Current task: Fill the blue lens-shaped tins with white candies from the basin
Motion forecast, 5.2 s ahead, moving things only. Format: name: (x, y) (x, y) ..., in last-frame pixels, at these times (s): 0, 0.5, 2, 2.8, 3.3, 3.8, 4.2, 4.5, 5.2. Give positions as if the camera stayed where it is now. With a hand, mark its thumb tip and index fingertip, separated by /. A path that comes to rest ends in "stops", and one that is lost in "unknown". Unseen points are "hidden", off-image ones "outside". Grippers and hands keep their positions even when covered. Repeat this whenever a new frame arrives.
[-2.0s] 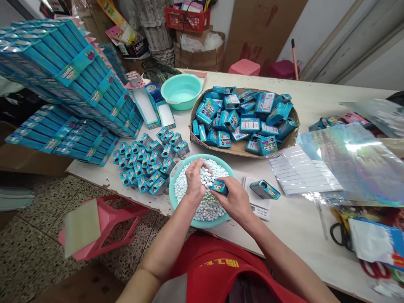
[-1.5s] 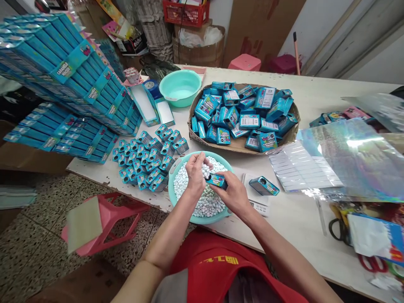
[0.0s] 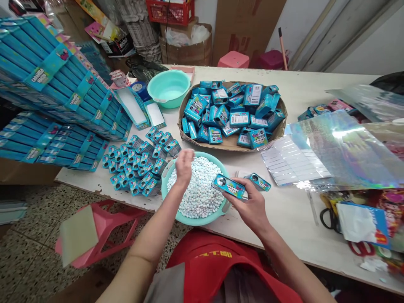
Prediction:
blue candy tin: (229, 187) (229, 189) (203, 181) (209, 182) (206, 179) (216, 186) (286, 231) (299, 234) (299, 228)
left hand: (192, 151)/(195, 154) (204, 173)/(202, 176) (193, 152)/(191, 158) (199, 152)/(197, 159) (197, 151)/(194, 157) (185, 148)/(186, 155) (249, 181)/(246, 181) (257, 176)/(261, 176) (258, 169)/(256, 166)
right hand: (226, 192)/(230, 181) (224, 193)/(228, 185) (201, 183)/(203, 176) (206, 185)/(206, 177) (205, 183)/(207, 175) (217, 194)/(222, 182) (288, 232)/(293, 226) (302, 235)/(307, 230) (302, 229)/(308, 224)

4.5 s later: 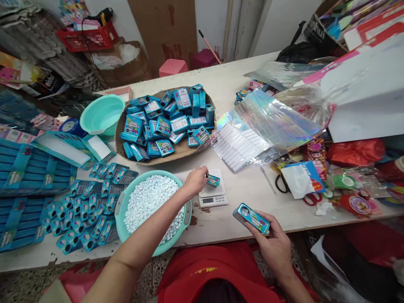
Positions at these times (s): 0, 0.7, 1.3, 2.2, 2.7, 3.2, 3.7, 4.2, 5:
blue candy tin: (213, 180) (213, 180) (213, 180) (173, 174) (26, 276) hidden hidden hidden hidden
blue candy tin: (252, 219) (250, 213) (247, 212) (226, 194) (218, 186) (212, 180) (212, 180) (213, 180) (109, 207)
left hand: (205, 178)/(209, 176) (199, 173)/(197, 170) (169, 193)/(168, 193) (164, 185)/(165, 187) (24, 274)/(26, 280) unknown
right hand: (248, 222)/(254, 213) (246, 216)/(253, 208) (241, 217)/(249, 208) unknown

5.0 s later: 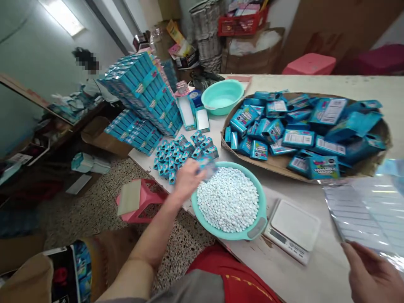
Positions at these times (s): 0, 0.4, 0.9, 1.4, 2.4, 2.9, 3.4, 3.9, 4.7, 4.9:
blue candy tin: (206, 167) (151, 163) hidden hidden hidden hidden hidden hidden hidden hidden
blue candy tin: (275, 130) (275, 130) (264, 128) (258, 144) (238, 197) (237, 193) (239, 191) (240, 195) (262, 199) (267, 201)
left hand: (204, 170)/(201, 175) (152, 163)/(146, 166) (169, 168)/(169, 166) (228, 179)/(226, 178) (225, 169)/(224, 175) (226, 164)/(225, 173) (228, 163)/(226, 170) (228, 163)/(229, 169) (223, 161)/(226, 163) (238, 178)/(237, 177)
right hand: (347, 242)/(349, 244) (305, 166)/(313, 163) (262, 142)/(270, 122) unknown

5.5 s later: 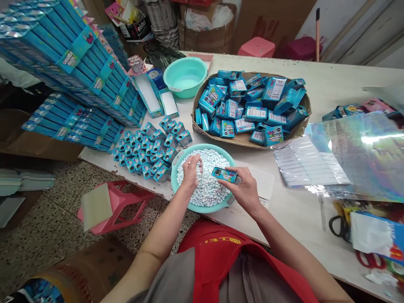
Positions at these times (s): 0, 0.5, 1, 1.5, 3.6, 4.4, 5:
blue candy tin: (225, 175) (214, 174) (214, 174) (216, 173) (267, 178) stops
blue candy tin: (227, 129) (227, 129) (227, 129) (227, 129) (228, 133) (242, 215) (252, 221)
left hand: (200, 153)/(200, 161) (199, 149)/(198, 152) (203, 146)/(201, 153) (206, 145)/(205, 155) (238, 136)/(227, 124) unknown
right hand: (219, 178)/(225, 169) (207, 177)/(212, 168) (207, 177)/(213, 167) (209, 175)/(215, 166) (277, 177)/(286, 169) (251, 220)/(251, 210) (261, 215)/(261, 211)

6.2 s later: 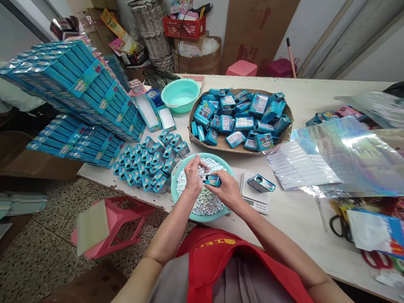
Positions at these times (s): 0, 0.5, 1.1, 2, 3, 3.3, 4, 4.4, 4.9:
blue candy tin: (212, 180) (212, 176) (213, 176) (228, 181) (212, 178) (213, 178) (213, 177) (216, 176) (297, 220)
left hand: (199, 154)/(201, 164) (200, 151)/(204, 162) (204, 151)/(210, 162) (207, 169)/(204, 173) (201, 151)/(199, 159) (200, 149)/(199, 156) (208, 149)/(206, 156) (212, 149)/(208, 156) (208, 167)/(205, 169)
right hand: (206, 182)/(210, 176) (206, 179)/(210, 171) (206, 178)/(210, 168) (224, 183)/(228, 175) (207, 179)/(209, 170) (208, 179)/(209, 169) (208, 179)/(209, 170) (210, 178)/(212, 169) (296, 216)/(305, 215)

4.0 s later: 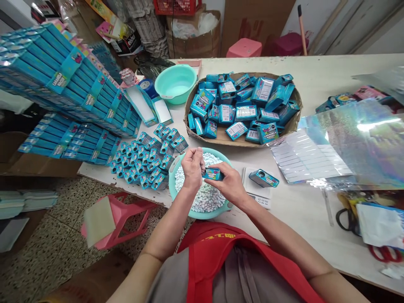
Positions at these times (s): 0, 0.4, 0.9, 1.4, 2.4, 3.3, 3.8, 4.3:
blue candy tin: (264, 178) (264, 178) (264, 178) (264, 178) (238, 171) (223, 175) (103, 189) (114, 172)
blue candy tin: (211, 174) (214, 173) (301, 216) (294, 210) stops
left hand: (202, 146)/(201, 154) (207, 147)/(203, 154) (205, 163)/(203, 166) (211, 169)/(210, 167) (215, 161)/(220, 161) (217, 180)/(218, 166) (104, 189)/(97, 190) unknown
right hand: (205, 178)/(205, 168) (207, 178)/(209, 167) (300, 213)/(310, 212) (280, 192)/(298, 188) (234, 174)/(239, 166) (225, 179)/(230, 161) unknown

